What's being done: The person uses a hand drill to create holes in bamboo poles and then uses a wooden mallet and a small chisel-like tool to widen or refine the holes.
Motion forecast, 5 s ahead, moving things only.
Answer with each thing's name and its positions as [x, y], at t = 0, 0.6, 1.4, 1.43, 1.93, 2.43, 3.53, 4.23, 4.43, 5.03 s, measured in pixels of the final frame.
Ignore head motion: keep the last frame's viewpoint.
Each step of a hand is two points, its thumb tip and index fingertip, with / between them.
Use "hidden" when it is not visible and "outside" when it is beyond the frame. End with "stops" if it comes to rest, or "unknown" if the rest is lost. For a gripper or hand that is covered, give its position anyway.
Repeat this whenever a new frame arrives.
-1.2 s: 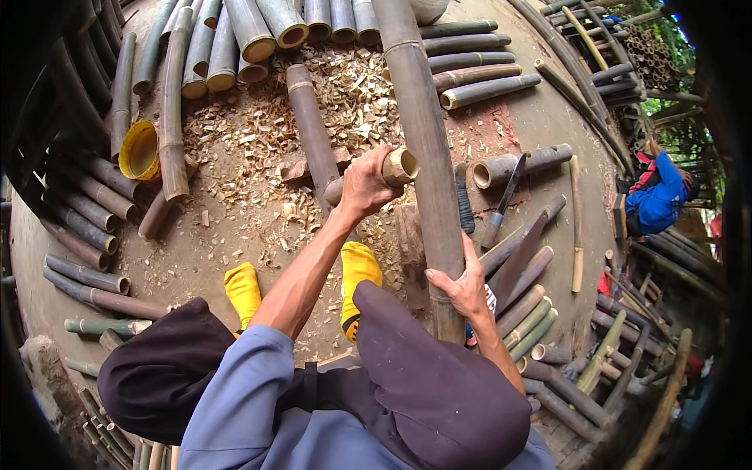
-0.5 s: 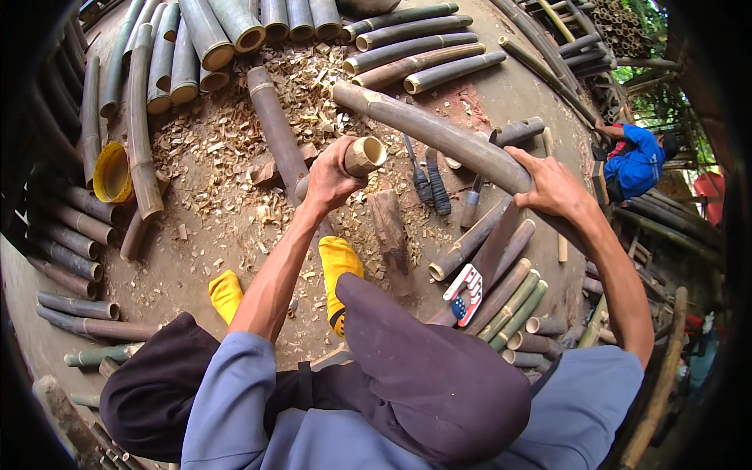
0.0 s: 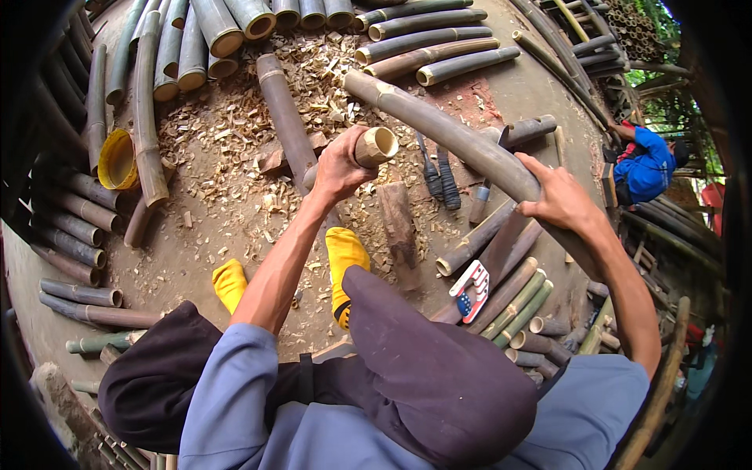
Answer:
long gray-brown bamboo pole: [484, 154] [491, 136] [394, 139] [393, 139] [387, 126] [378, 144] [372, 143] [361, 142] [362, 155] [323, 116]
short bamboo crosspiece: [350, 160] [351, 159] [343, 163] [343, 163] [337, 166] [337, 166] [337, 166] [329, 169] [329, 174] [283, 152]
long purplish-brown bamboo pole: [295, 139] [295, 139] [295, 139] [295, 139] [295, 139] [295, 139] [295, 139] [297, 143] [300, 152] [254, 177]
wooden block mallet: [399, 234] [399, 234] [399, 234] [399, 234] [399, 234] hidden [397, 93] [417, 183] [409, 194] [383, 230]
left hand: [375, 166]/[372, 135] [379, 168]/[373, 135] [378, 169]/[371, 133] [378, 169]/[371, 133] [430, 208]/[426, 195] [416, 206]/[407, 195] [424, 218]/[411, 205] [411, 222]/[402, 210] [404, 227]/[402, 215] [401, 203]/[373, 172]
right hand: [533, 206]/[526, 148] [432, 233]/[463, 209] [415, 253]/[441, 186] [416, 252]/[441, 186] [441, 227]/[462, 158] [405, 131]/[416, 108] [435, 153]/[453, 84] [428, 227]/[451, 177] [429, 266]/[436, 247] [418, 302]/[427, 270]

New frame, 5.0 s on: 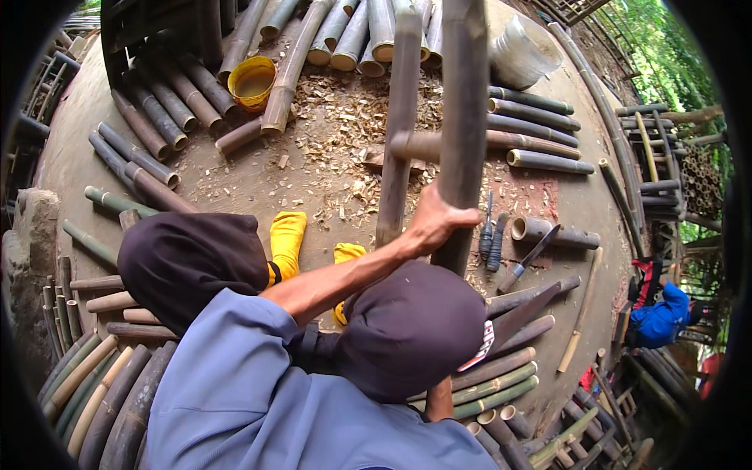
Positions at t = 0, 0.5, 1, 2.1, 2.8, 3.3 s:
long gray-brown bamboo pole: [463, 135] [223, 53] [141, 139] [159, 178] [159, 176] [175, 173]
short bamboo crosspiece: [419, 146] [205, 134] [111, 149] [131, 202] [133, 201] [149, 192]
long purplish-brown bamboo pole: [398, 147] [187, 130] [96, 141] [116, 184] [118, 185] [130, 187]
wooden block mallet: [440, 249] [410, 262] stops
large knife with wooden handle: [528, 258] [528, 258] [528, 258] [518, 188] [508, 179] [508, 179]
gray bamboo pole with two holes: [556, 235] [556, 235] [556, 235] [556, 235] [558, 238] [466, 207]
left hand: [479, 216]/[466, 191] [257, 24]/outside [144, 175]/[138, 172] [164, 223]/[152, 216] [161, 229]/[149, 219] [211, 180]/[204, 158]
right hand: [443, 313]/[460, 293] [403, 216]/[414, 195] [444, 262]/[452, 251] [494, 190]/[501, 201] [561, 247]/[552, 244] [427, 335]/[458, 304]

